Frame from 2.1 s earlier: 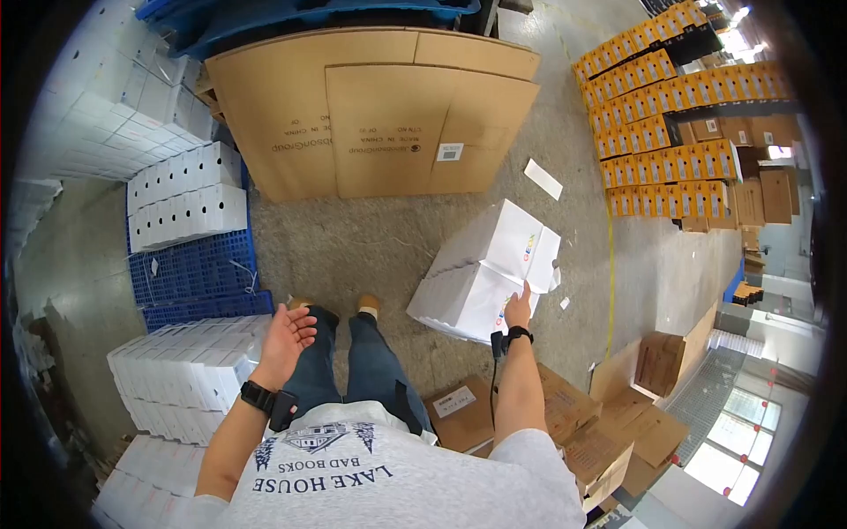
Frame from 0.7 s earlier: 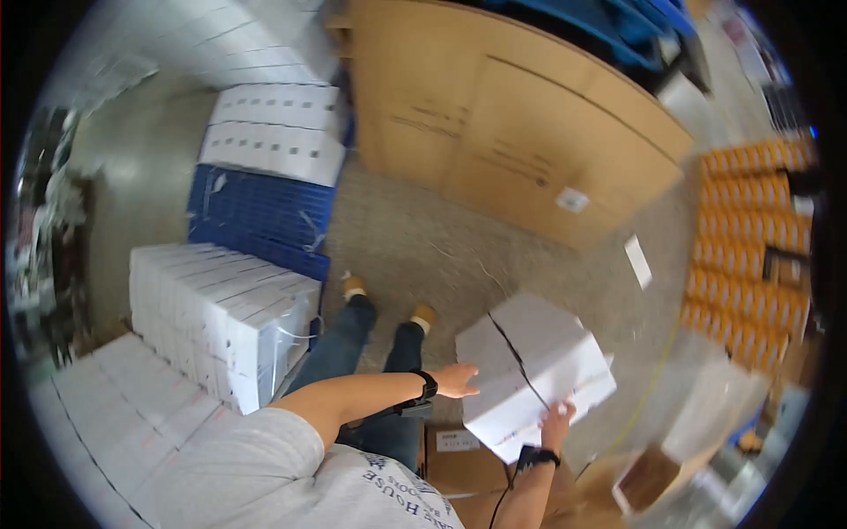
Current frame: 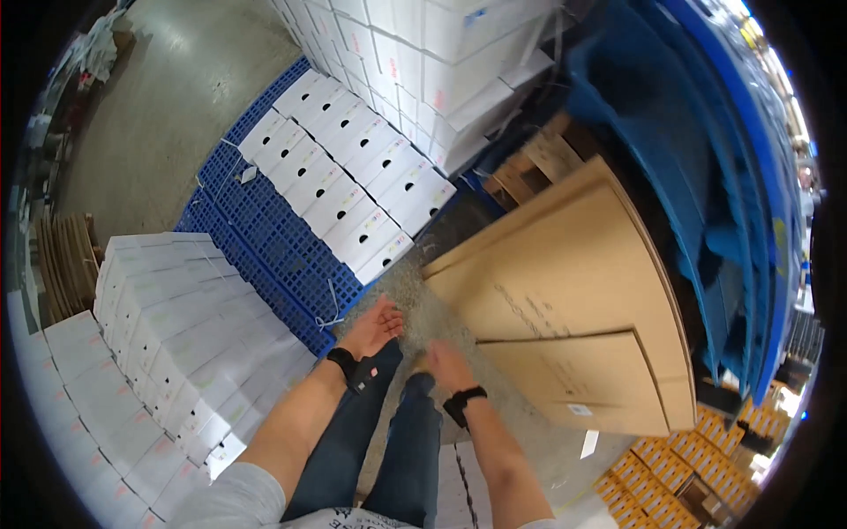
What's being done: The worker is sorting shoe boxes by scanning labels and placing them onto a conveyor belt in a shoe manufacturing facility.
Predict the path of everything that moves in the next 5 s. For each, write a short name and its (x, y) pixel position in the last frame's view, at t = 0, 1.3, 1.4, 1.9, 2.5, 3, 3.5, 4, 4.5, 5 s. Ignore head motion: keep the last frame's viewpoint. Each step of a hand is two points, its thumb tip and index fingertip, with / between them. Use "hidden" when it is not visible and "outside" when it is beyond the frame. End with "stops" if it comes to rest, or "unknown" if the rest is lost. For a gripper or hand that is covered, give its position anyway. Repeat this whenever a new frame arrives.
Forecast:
tied bundle of white shoe boxes: (463, 485) (463, 485) (463, 485) (463, 485) (463, 485) (463, 485) (454, 479) (459, 483) outside outside
tied bundle of white shoe boxes: (347, 172) (347, 172) (357, 179) (382, 219) (435, 364) (404, 340) (478, 343) (616, 422) (645, 472) (668, 455)
left hand: (384, 297)/(393, 308) (394, 259)/(398, 250) (393, 260)/(397, 250) (390, 222)/(390, 218) (475, 325)/(461, 356) (494, 384)/(470, 414) (628, 416)/(607, 439) (691, 468)/(681, 474) (694, 477)/(687, 478) (705, 452)/(699, 452)
right hand: (431, 354)/(431, 348) (424, 278)/(425, 273) (423, 286)/(425, 282) (438, 283)/(445, 278) (451, 393)/(441, 371) (566, 427)/(562, 424) (505, 523)/outside outside outside outside

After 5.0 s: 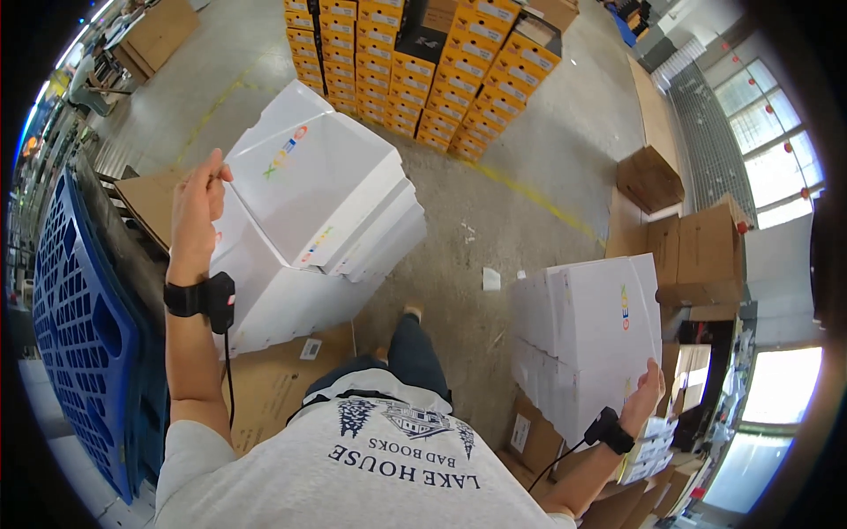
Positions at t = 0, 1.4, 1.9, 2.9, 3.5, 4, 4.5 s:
tied bundle of white shoe boxes: (586, 341) (215, 9) (211, 1) outside outside outside outside
tied bundle of white shoe boxes: (307, 218) (147, 153) (133, 137) (169, 33) outside outside outside
left hand: (216, 154)/(227, 184) (92, 109)/(101, 111) (101, 102)/(108, 103) (151, 15)/(153, 18) outside outside outside
right hand: (654, 361)/(648, 379) (248, 1)/(252, 2) outside outside outside outside outside

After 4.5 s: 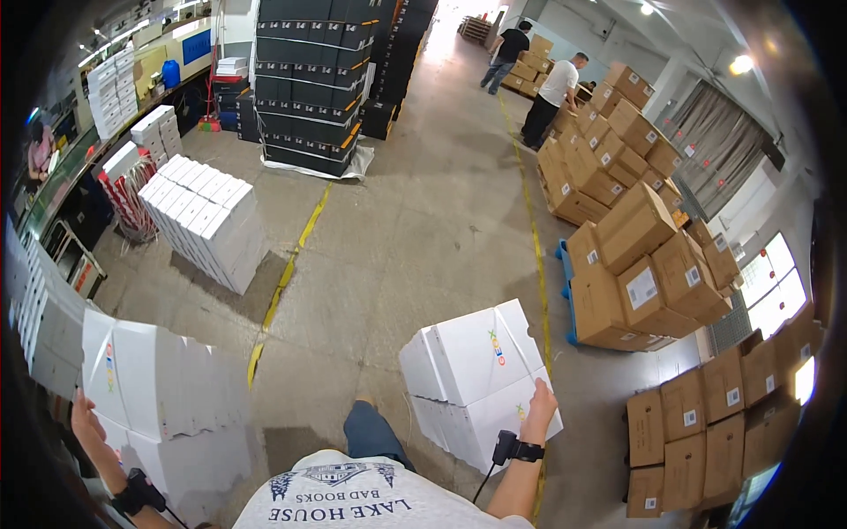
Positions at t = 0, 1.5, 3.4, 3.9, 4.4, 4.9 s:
tied bundle of white shoe boxes: (476, 381) (274, 79) (230, 94) (225, 97) (213, 97) (196, 112)
tied bundle of white shoe boxes: (165, 410) (172, 94) (181, 94) (176, 119) (168, 127) (163, 130)
left hand: (76, 394)/(89, 409) (147, 20)/(142, 25) (173, 79)/(173, 81) (170, 106)/(170, 108) (165, 117)/(166, 118) (166, 132)/(168, 134)
right hand: (540, 379)/(536, 396) (286, 64)/(288, 66) (238, 82)/(238, 83) (236, 83)/(235, 84) (217, 89)/(217, 90) (196, 106)/(196, 108)

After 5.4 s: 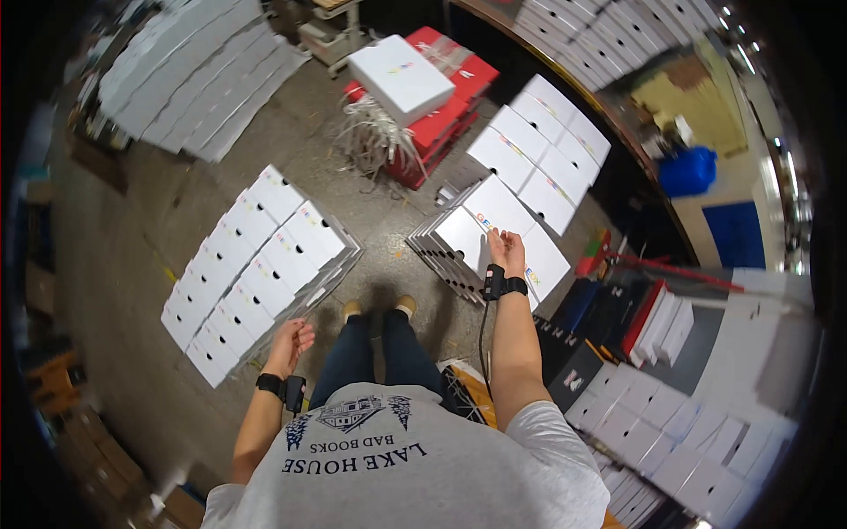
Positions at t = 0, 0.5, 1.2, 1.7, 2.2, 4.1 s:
tied bundle of white shoe boxes: (487, 245) (449, 230) stops
left hand: (297, 322)/(303, 321) (268, 438)/(272, 436) (242, 473)/(243, 472) (159, 427)/(163, 426) (110, 317)/(113, 317) (284, 11)/(287, 17)
right hand: (510, 231)/(507, 233) (434, 234)/(428, 239) (235, 307)/(237, 304) (181, 300)/(188, 299) (199, 306)/(200, 305) (313, 97)/(311, 103)

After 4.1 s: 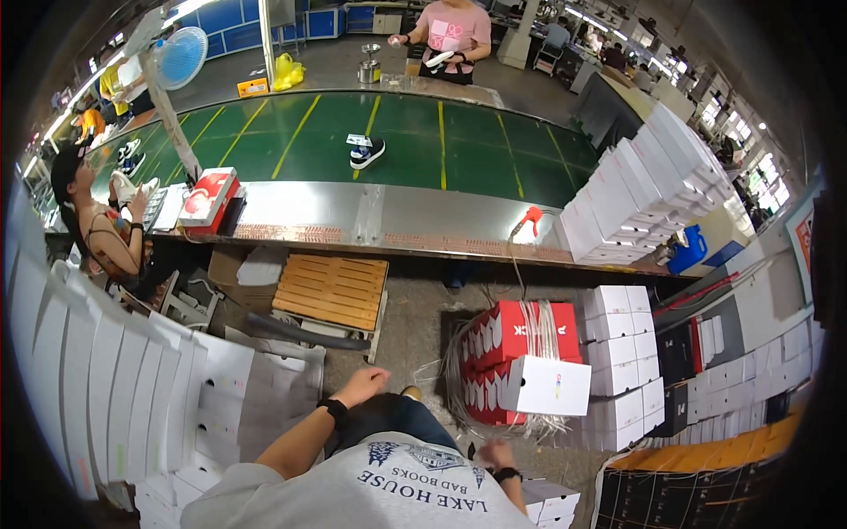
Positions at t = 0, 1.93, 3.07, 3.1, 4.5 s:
barcode label sticker: (359, 140) (372, 108) (440, 88) (443, 90) (448, 118)
left hand: (383, 376)/(385, 378) (372, 161)/(373, 162) (423, 135)/(421, 134) (425, 136)/(423, 135) (423, 160)/(427, 157)

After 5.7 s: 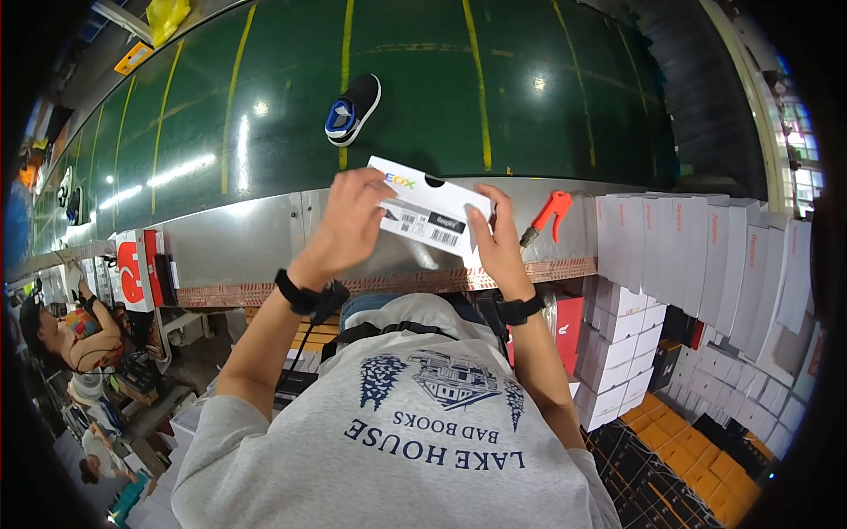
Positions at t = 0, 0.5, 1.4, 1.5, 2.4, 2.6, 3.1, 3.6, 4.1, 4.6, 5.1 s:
single white GEOX shoe box: (427, 209) (413, 200) (431, 201) (422, 199) (371, 43) (355, 37) (321, 22) (347, 24) stops
black sneaker with blue lining: (352, 110) (352, 110) (352, 110) (352, 110) (259, 39) (291, 22) (340, 7) (362, 3) stops
barcode label sticker: (423, 222) (408, 211) (424, 215) (426, 216) hidden hidden hidden hidden hidden hidden hidden
left hand: (386, 214)/(392, 189) (431, 258)/(453, 231) (356, 225)/(365, 187) (314, 208)/(310, 172) (276, 77)/(264, 70) (302, 64)/(292, 55) (348, 38)/(339, 23) (325, 165)/(320, 155) (326, 252)/(328, 243) (367, 352)/(361, 348) (358, 364)/(351, 362)
right hand: (470, 214)/(479, 194) (479, 201)/(472, 192) (460, 222)/(478, 194) (465, 220)/(481, 196) (411, 82)/(428, 57) (385, 63)/(401, 69) (355, 51)/(355, 46) (436, 174)/(435, 178) (408, 227)/(408, 211) (402, 265)/(381, 229) (398, 263)/(378, 229)

